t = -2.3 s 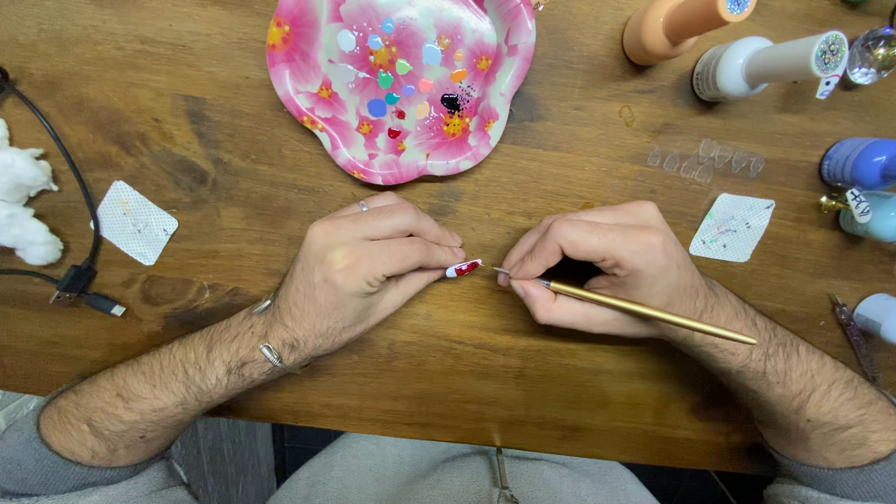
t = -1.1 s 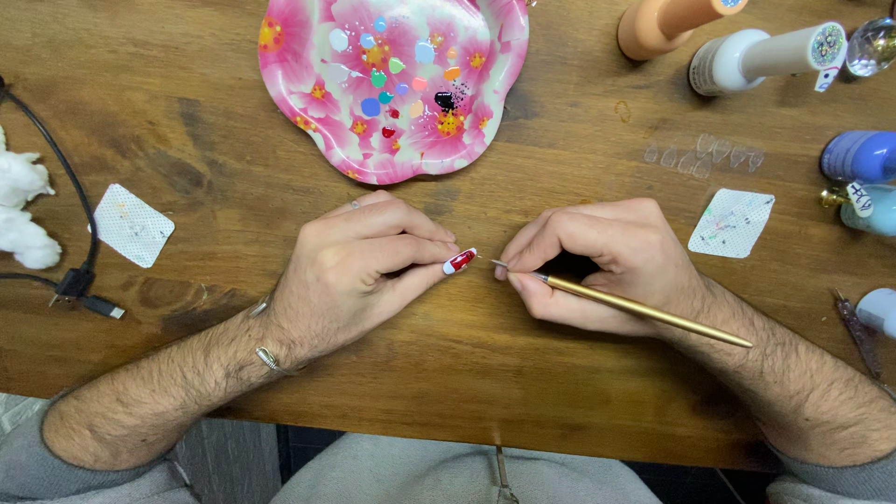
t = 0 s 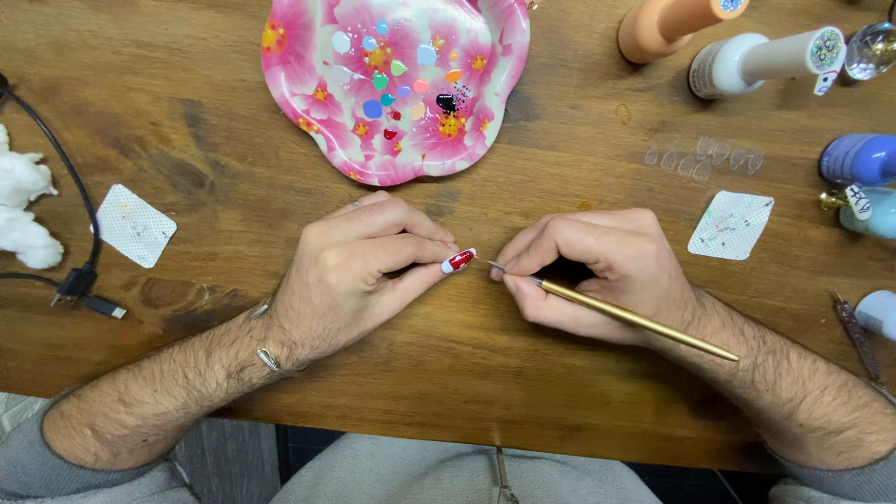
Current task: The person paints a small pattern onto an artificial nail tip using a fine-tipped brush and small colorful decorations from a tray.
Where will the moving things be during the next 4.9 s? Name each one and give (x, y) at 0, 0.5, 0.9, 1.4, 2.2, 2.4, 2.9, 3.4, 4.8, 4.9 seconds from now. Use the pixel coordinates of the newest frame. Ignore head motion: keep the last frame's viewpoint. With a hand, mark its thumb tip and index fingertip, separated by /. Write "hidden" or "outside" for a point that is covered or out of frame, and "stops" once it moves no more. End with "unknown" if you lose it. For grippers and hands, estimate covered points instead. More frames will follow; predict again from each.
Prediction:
gold fine-tipped nail art brush: (609, 308) (613, 302) (612, 303) (617, 311) (616, 311) (616, 313) (616, 313) (616, 313) (626, 297) (622, 302)
red and white artificial nail tip on small holder: (458, 260) (459, 262) (460, 264) (463, 273) (463, 272) (463, 272) (463, 272) (463, 272) (422, 268) (410, 264)
left hand: (457, 261)/(451, 259) (456, 261)/(455, 258) (456, 264)/(456, 261) (455, 271)/(457, 263) (455, 271)/(457, 263) (455, 271)/(457, 263) (455, 272)/(457, 262) (457, 272)/(456, 263) (427, 266)/(433, 266) (419, 266)/(421, 267)
right hand: (503, 276)/(524, 284) (503, 271)/(523, 276) (505, 274)/(521, 278) (507, 282)/(528, 289) (506, 283)/(526, 288) (505, 284)/(526, 290) (507, 285)/(527, 289) (506, 285)/(529, 289) (517, 268)/(537, 269) (514, 276)/(530, 272)

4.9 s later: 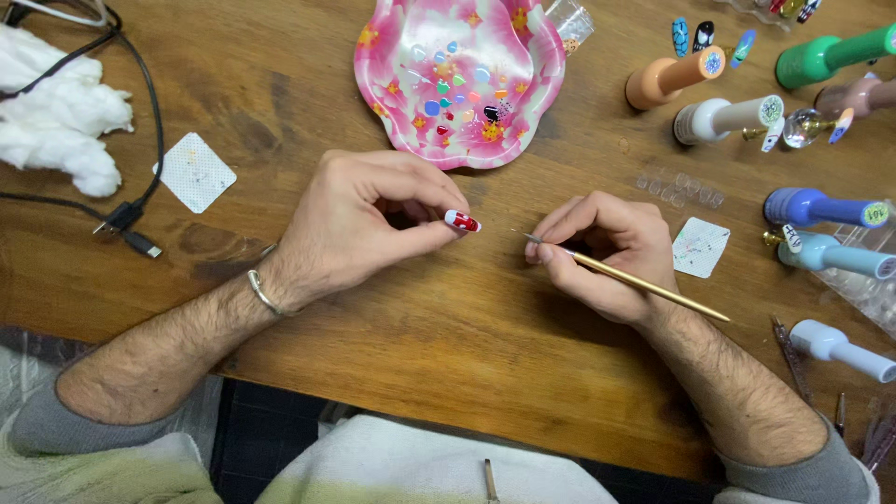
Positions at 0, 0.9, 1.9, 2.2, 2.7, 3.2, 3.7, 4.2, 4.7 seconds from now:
gold fine-tipped nail art brush: (622, 276) (604, 287) (600, 282) (595, 280) (589, 285) stops
red and white artificial nail tip on small holder: (462, 221) (337, 81) (482, 246) stops
left hand: (467, 225)/(471, 223) (323, 74)/(334, 67) (466, 246)/(466, 251) (466, 240)/(461, 248) stops
right hand: (536, 250)/(548, 250) (522, 254)/(538, 260) (503, 260)/(519, 262) (498, 263)/(513, 266) (497, 267)/(512, 272) (495, 268)/(510, 273) stops

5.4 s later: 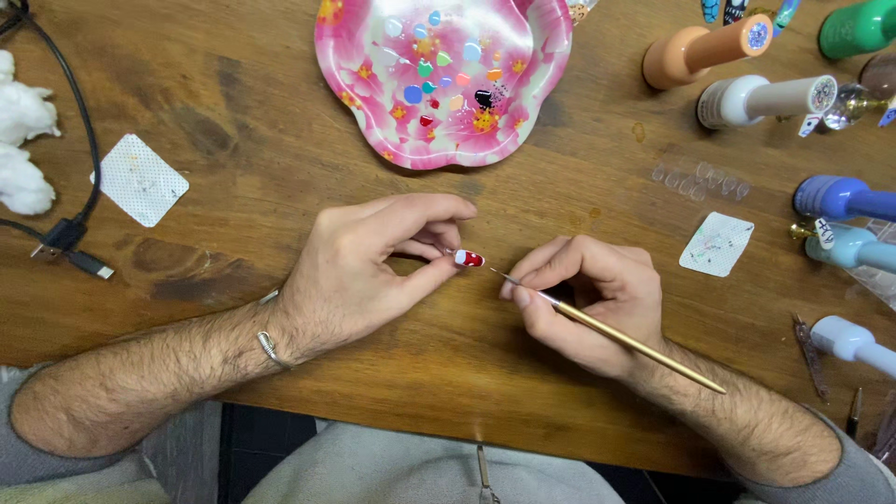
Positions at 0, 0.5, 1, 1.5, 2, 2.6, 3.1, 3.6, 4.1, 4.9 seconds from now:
gold fine-tipped nail art brush: (606, 329) (630, 318) (629, 322) (615, 293) (601, 289) stops
left hand: (459, 256)/(470, 214) (466, 261)/(477, 214) (455, 272)/(464, 218) (459, 265)/(448, 242) stops
right hand: (511, 290)/(530, 296) (531, 269)/(551, 277) (525, 275)/(546, 285) (499, 272)/(527, 277) (495, 278)/(522, 276) stops

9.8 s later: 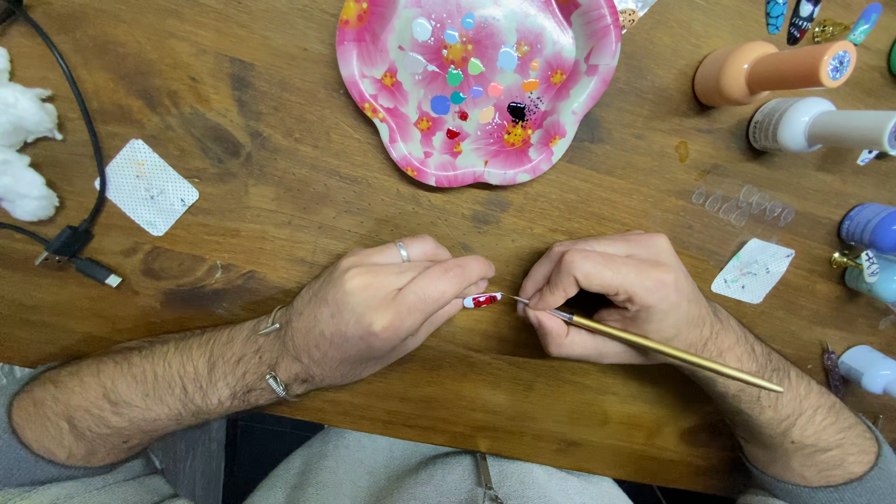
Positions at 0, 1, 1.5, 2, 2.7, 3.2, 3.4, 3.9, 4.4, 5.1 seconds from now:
gold fine-tipped nail art brush: (643, 342) (650, 333) (668, 316) (668, 323) (637, 338) (636, 327) stops
red and white artificial nail tip on small holder: (483, 300) (482, 300) (490, 290) (494, 283) (495, 271) stops
left hand: (474, 293)/(485, 268) (467, 290)/(487, 266) (464, 294)/(488, 281) (467, 292)/(471, 284) stops
right hand: (526, 316)/(549, 316) (525, 305)/(554, 309) (545, 275)/(567, 289) (548, 279)/(571, 290) (525, 299)/(552, 301) stops

